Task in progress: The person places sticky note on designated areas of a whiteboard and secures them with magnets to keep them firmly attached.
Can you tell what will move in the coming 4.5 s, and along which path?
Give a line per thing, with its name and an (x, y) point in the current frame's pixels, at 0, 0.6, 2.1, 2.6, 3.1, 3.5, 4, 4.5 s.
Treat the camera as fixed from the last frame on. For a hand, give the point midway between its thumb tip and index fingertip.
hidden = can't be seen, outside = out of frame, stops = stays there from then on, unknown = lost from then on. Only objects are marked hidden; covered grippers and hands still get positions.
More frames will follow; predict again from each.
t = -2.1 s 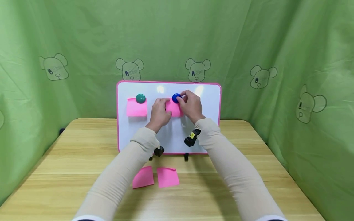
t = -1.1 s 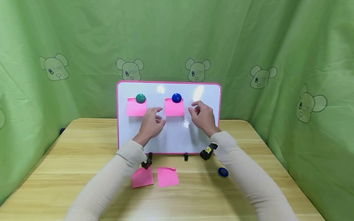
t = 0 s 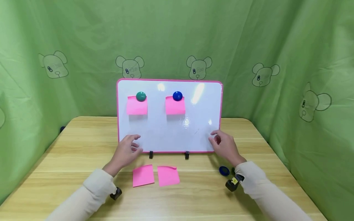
pink sticky note: (143, 176) (143, 176) (144, 176) (144, 175) (144, 176) (143, 174) (144, 164) (146, 161)
left hand: (151, 142) (150, 158) (149, 173) (149, 173) (149, 172) (148, 168) (149, 158) (150, 158)
right hand: (218, 136) (220, 152) (224, 163) stops

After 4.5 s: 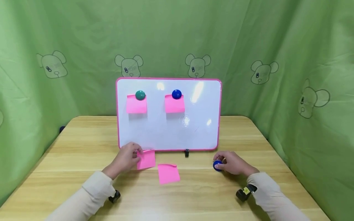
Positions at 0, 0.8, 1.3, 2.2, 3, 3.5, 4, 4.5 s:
pink sticky note: (146, 160) (147, 157) (151, 156) (163, 147) (172, 140) (179, 137) (186, 135) (189, 133)
round blue magnet: (218, 165) (218, 165) (218, 163) (217, 154) (217, 147) (216, 144) (216, 139) (214, 135)
left hand: (150, 156) (152, 152) (156, 152) (168, 144) (177, 138) (184, 136) (189, 134) (192, 131)
right hand: (222, 163) (222, 162) (223, 160) (223, 152) (224, 145) (223, 142) (223, 138) (223, 133)

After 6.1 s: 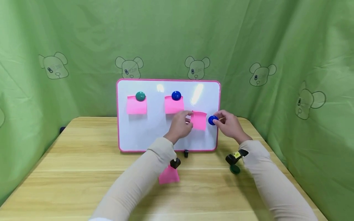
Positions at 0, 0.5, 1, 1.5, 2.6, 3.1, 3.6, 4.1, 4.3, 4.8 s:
pink sticky note: (199, 121) (202, 114) (201, 110) (202, 106) stops
round blue magnet: (213, 120) (213, 113) (212, 108) (209, 102) (205, 97) stops
left hand: (201, 118) (204, 112) (204, 108) (206, 105) stops
right hand: (222, 118) (222, 111) (222, 105) (218, 99) (215, 95) (214, 94) (214, 94) (215, 96) (215, 96) (218, 100)

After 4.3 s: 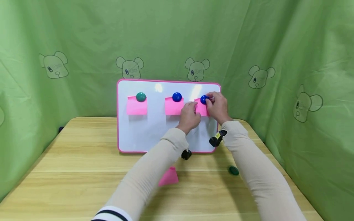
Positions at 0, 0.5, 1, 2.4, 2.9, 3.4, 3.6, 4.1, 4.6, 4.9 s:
pink sticky note: (168, 176) (168, 176) (168, 176) (169, 174) (169, 175) (170, 177) (170, 175) (170, 169) (165, 164) (162, 161)
round green magnet: (234, 171) (234, 171) (234, 171) (233, 168) (232, 168) (229, 166) (229, 166) (227, 163) (225, 161) (222, 157)
left hand: (206, 108) (204, 106) (197, 116) (174, 172) (173, 173) (172, 173) (170, 170) (171, 165) (169, 160) (166, 157)
right hand: (215, 98) (218, 101) (223, 111) (234, 167) (236, 169) (233, 167) (233, 167) (231, 161) (230, 159) (228, 155)

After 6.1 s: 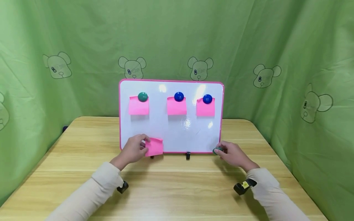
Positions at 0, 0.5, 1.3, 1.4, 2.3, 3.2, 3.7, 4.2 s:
pink sticky note: (154, 147) (144, 139) (141, 137) stops
round green magnet: (218, 150) (217, 150) (211, 149) (209, 148) (192, 141) (173, 139) (163, 136) (151, 134)
left hand: (158, 145) (148, 136) (145, 135) stops
right hand: (223, 151) (223, 151) (216, 150) (214, 149) (198, 141) (181, 138) (174, 136) (162, 134)

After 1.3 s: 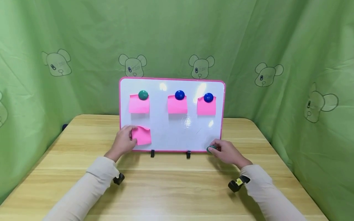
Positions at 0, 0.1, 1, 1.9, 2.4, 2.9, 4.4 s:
round green magnet: (212, 148) (209, 147) (192, 140) (173, 137) (164, 135) (152, 133) (142, 127)
right hand: (217, 149) (215, 148) (199, 140) (181, 137) (174, 135) (162, 133) (154, 126)

